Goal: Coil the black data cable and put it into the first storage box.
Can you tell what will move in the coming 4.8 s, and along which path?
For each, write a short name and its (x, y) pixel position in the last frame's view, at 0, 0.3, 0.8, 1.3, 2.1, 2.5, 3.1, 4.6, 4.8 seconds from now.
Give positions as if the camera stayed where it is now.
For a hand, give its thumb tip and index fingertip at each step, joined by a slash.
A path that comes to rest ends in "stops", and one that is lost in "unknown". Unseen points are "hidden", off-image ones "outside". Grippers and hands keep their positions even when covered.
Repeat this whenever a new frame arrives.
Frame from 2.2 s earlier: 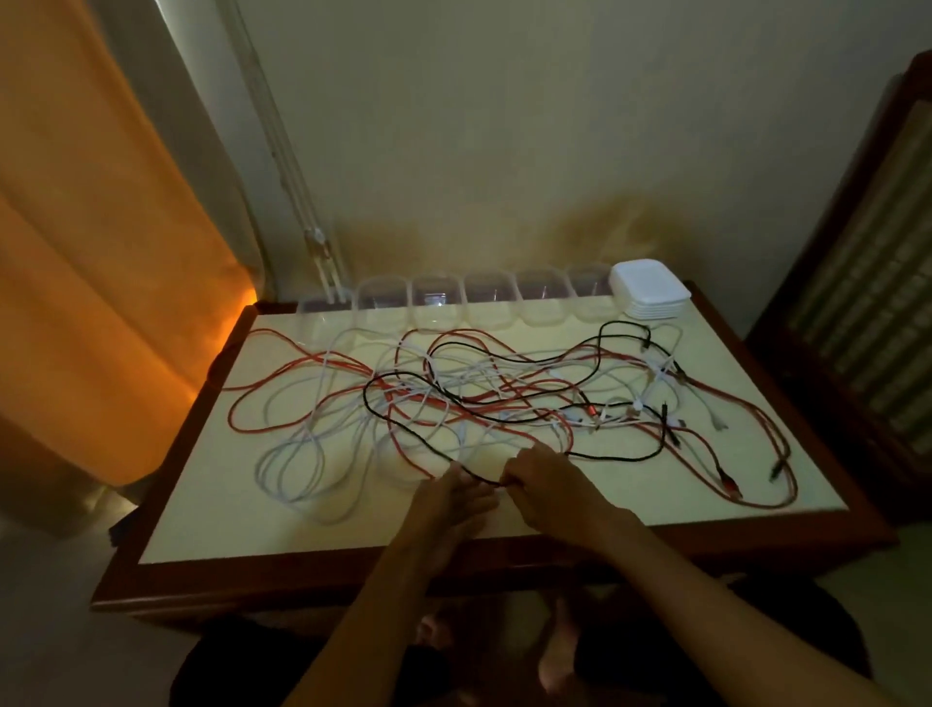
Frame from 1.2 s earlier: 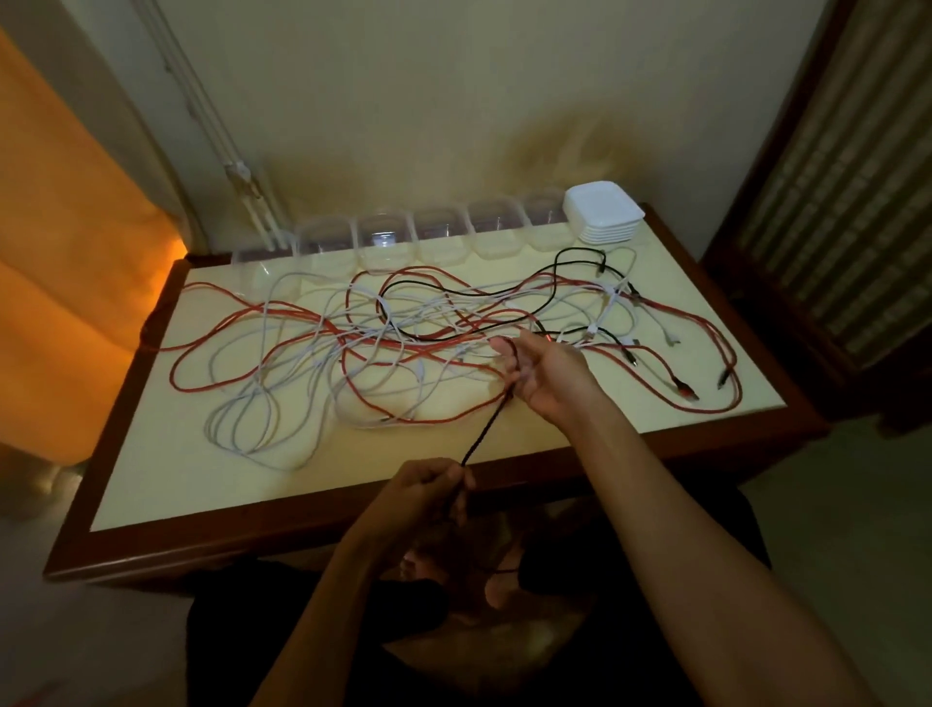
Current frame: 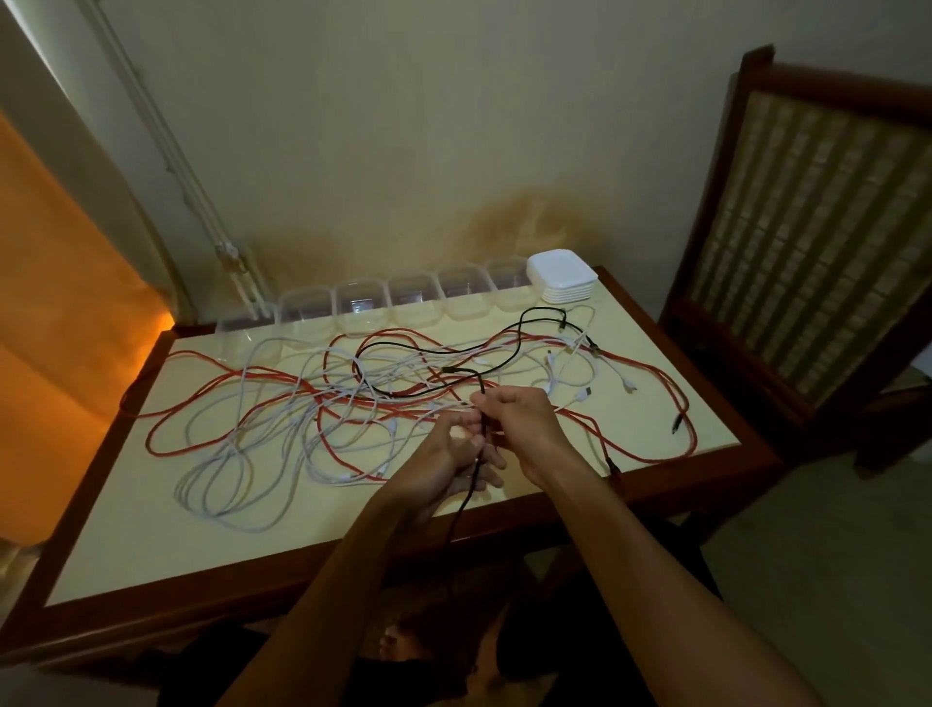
black data cable: (479, 452) (471, 471) (432, 517) (394, 558) (426, 539) (415, 518) (402, 539) (414, 534) (413, 536)
left hand: (481, 435)/(482, 427) (399, 440)/(409, 430) (436, 525)/(458, 498) (374, 504)/(381, 495) (427, 544)/(431, 550) (403, 513)/(406, 527) (404, 534)/(424, 533) (409, 521)/(428, 553) (414, 520)/(418, 555)
right hand: (478, 397)/(468, 410) (483, 465)/(466, 481) (452, 491)/(435, 496) (419, 582)/(411, 600) (432, 487)/(425, 502) (443, 504)/(429, 518) (420, 525)/(416, 557) (436, 510)/(428, 520) (437, 498)/(433, 503)

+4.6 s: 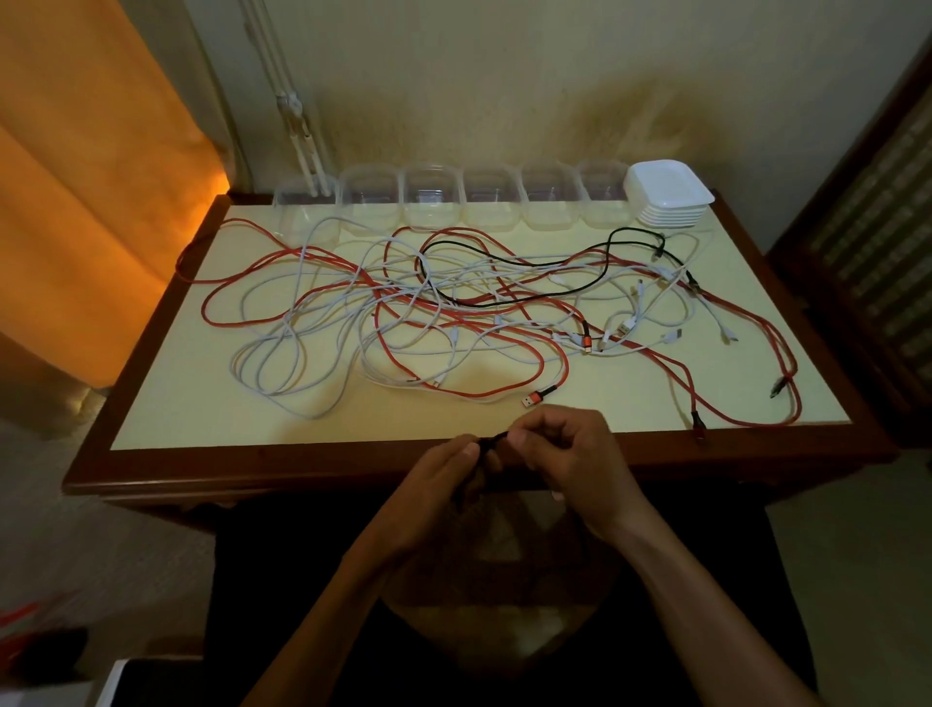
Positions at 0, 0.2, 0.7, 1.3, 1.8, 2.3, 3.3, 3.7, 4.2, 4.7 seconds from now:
black data cable: (482, 455) (481, 457) (489, 455) (469, 450) (499, 464) (454, 449) (504, 469) (483, 473) (462, 472) (465, 474)
left hand: (479, 441)/(494, 477) (486, 441)/(485, 477) (469, 432)/(489, 467) (467, 426)/(498, 449) (494, 442)/(494, 480) (429, 419)/(472, 428) (501, 448)/(496, 492) (462, 442)/(458, 482) (452, 433)/(441, 478) (461, 419)/(474, 476)
right hand: (510, 435)/(501, 444) (512, 422)/(507, 427) (501, 430)/(481, 437) (480, 475)/(467, 490) (500, 426)/(501, 450) (479, 469)/(455, 474) (507, 422)/(505, 456) (506, 444)/(494, 453) (488, 437)/(470, 421) (467, 451)/(461, 464)

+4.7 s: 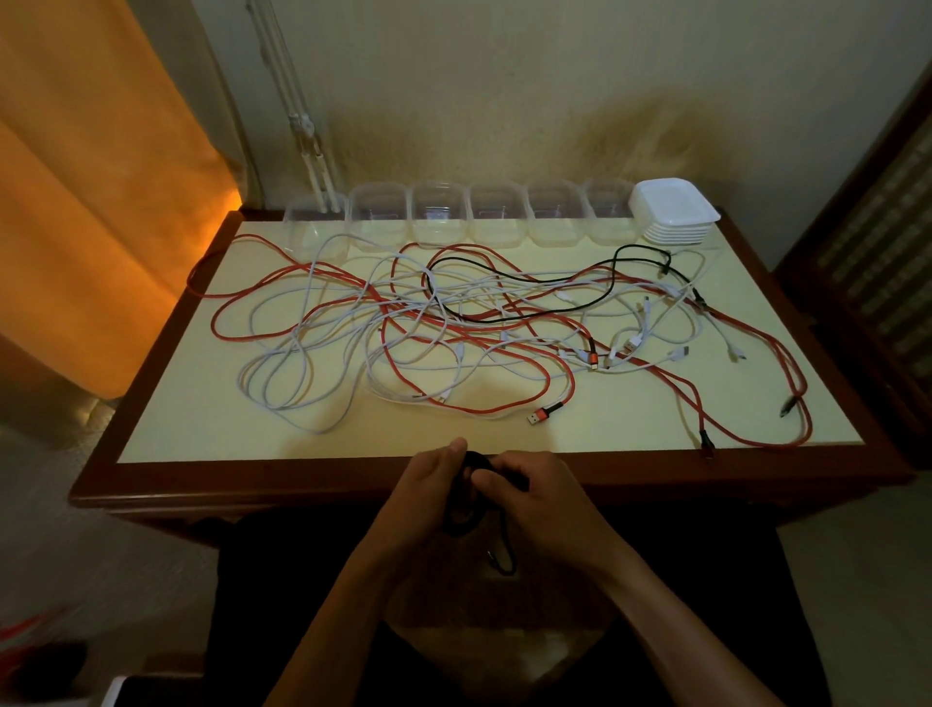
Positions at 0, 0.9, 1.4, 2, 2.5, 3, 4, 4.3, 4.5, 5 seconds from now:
black data cable: (470, 493) (487, 493) (491, 499) (496, 479) (499, 482) (460, 481) (490, 469) (503, 473) (502, 482) (510, 484)
left hand: (467, 437)/(479, 495) (471, 444)/(485, 498) (478, 441)/(494, 502) (486, 431)/(492, 480) (480, 436)/(488, 478) (436, 439)/(444, 468) (460, 429)/(480, 472) (485, 429)/(496, 456) (490, 435)/(508, 480) (513, 446)/(510, 486)
right hand: (473, 470)/(467, 483) (502, 470)/(484, 464) (503, 484)/(490, 475) (494, 482)/(502, 434) (490, 477)/(509, 453) (536, 456)/(515, 463) (505, 485)/(490, 470) (509, 470)/(489, 464) (503, 479)/(481, 462) (517, 482)/(502, 447)

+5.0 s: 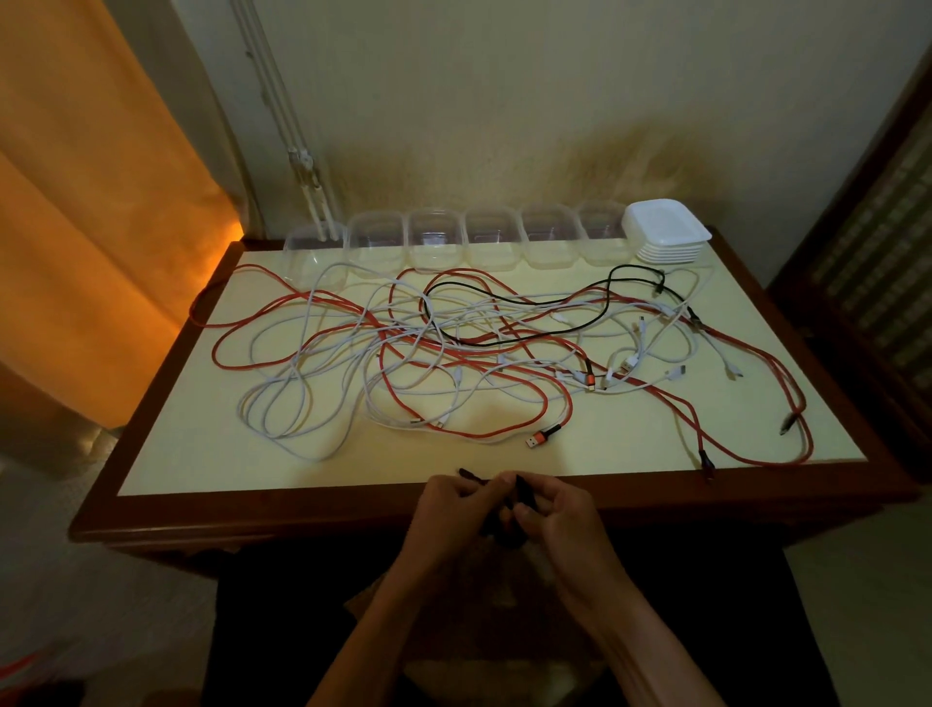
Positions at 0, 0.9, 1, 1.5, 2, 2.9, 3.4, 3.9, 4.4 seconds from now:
black data cable: (508, 510) (510, 497) (513, 503) (535, 502) (504, 517) (498, 519) (500, 521) (498, 525) (499, 514)
left hand: (510, 472)/(508, 513) (481, 481)/(492, 524) (486, 490)/(506, 519) (477, 500)/(497, 511) (471, 512)/(510, 503) (456, 527)/(490, 528) (484, 542)/(513, 528) (506, 479)/(497, 469) (495, 482)/(485, 470)
right hand: (515, 509)/(500, 473) (513, 506)/(516, 483) (513, 512)/(514, 492) (551, 498)/(535, 503) (530, 505)/(510, 477) (527, 483)/(504, 491) (529, 484)/(507, 500) (505, 512)/(487, 481) (520, 489)/(501, 484)

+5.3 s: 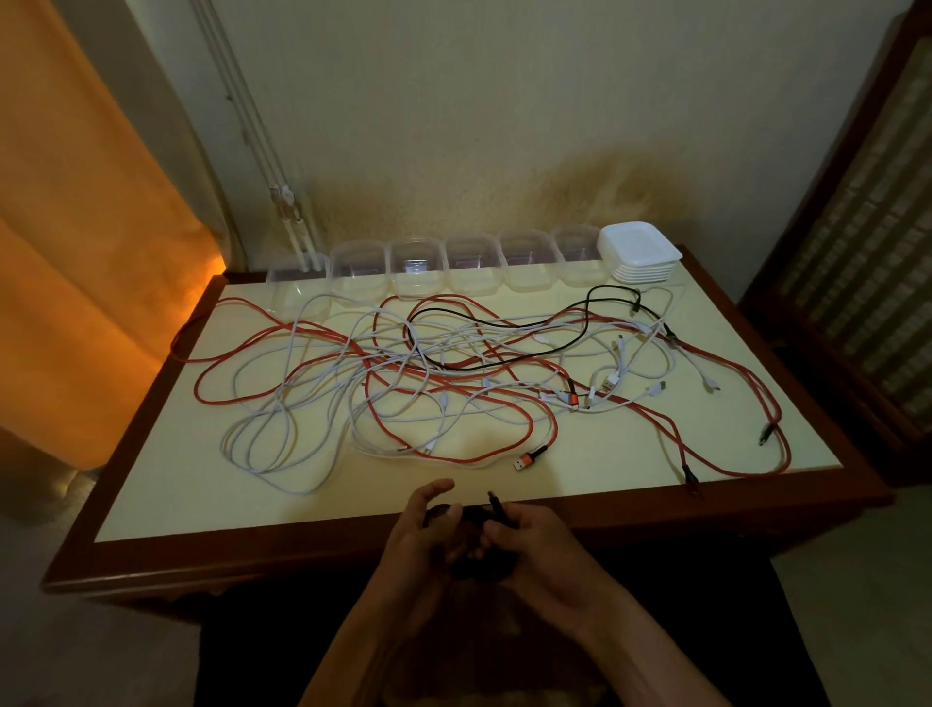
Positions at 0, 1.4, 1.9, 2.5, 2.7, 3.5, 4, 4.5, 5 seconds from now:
black data cable: (478, 542) (476, 549) (450, 552) (453, 529) (458, 535) (476, 545) (479, 565) (498, 564) (490, 553)
left hand: (461, 510)/(459, 482) (469, 493)/(470, 511) (421, 497)/(431, 537) (424, 494)/(442, 534) (439, 497)/(452, 543) (454, 503)/(468, 533) (473, 524)/(485, 550) (487, 534)/(494, 535) (480, 516)/(493, 517)
right hand: (481, 523)/(464, 531) (520, 529)/(524, 505) (503, 498)/(507, 477) (487, 555)/(478, 554) (484, 570)/(471, 553) (498, 574)/(480, 592) (518, 513)/(499, 521) (506, 506)/(503, 511) (506, 522)/(491, 526)

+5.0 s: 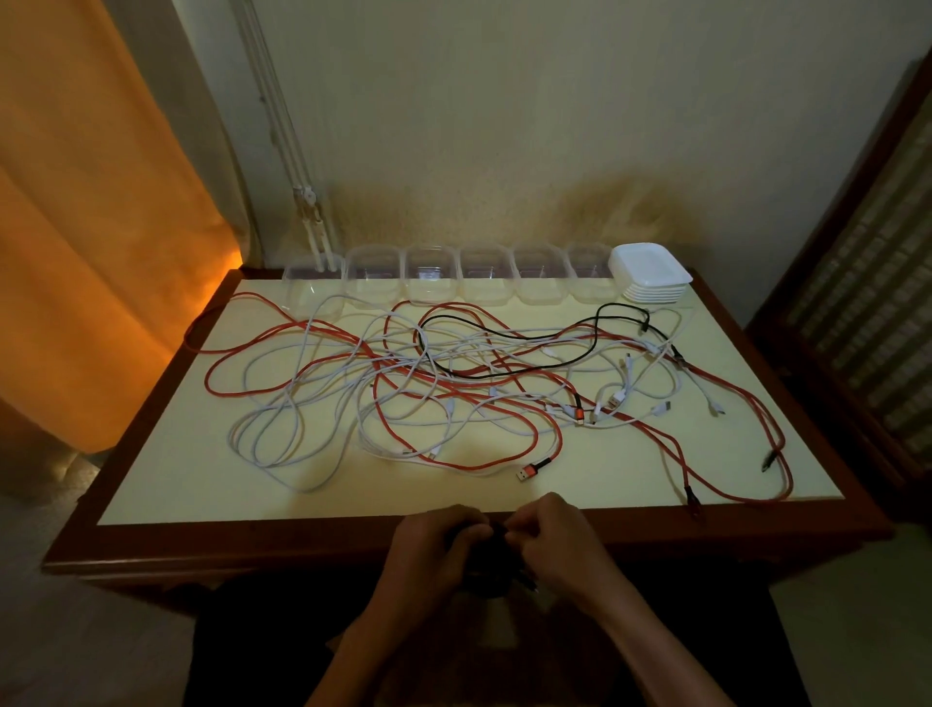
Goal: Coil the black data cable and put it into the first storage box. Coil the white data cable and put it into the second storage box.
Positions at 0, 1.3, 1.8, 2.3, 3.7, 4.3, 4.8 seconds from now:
black data cable: (491, 560) (475, 521) (464, 507) (480, 521) (313, 270) (307, 291) (307, 291)
white data cable: (301, 392) (301, 392) (301, 392) (301, 392) (301, 392) (301, 392) (346, 337)
left hand: (484, 522)/(496, 525) (472, 501)/(480, 502) (451, 484)/(463, 506) (469, 499)/(479, 511) (296, 346)/(281, 327) (257, 313)/(256, 310) (338, 365)/(336, 372)
right hand: (508, 530)/(493, 534) (490, 516)/(495, 497) (495, 505)/(490, 497) (509, 503)/(510, 488) (311, 245)/(312, 246) (340, 288)/(322, 301) (410, 209)/(399, 213)

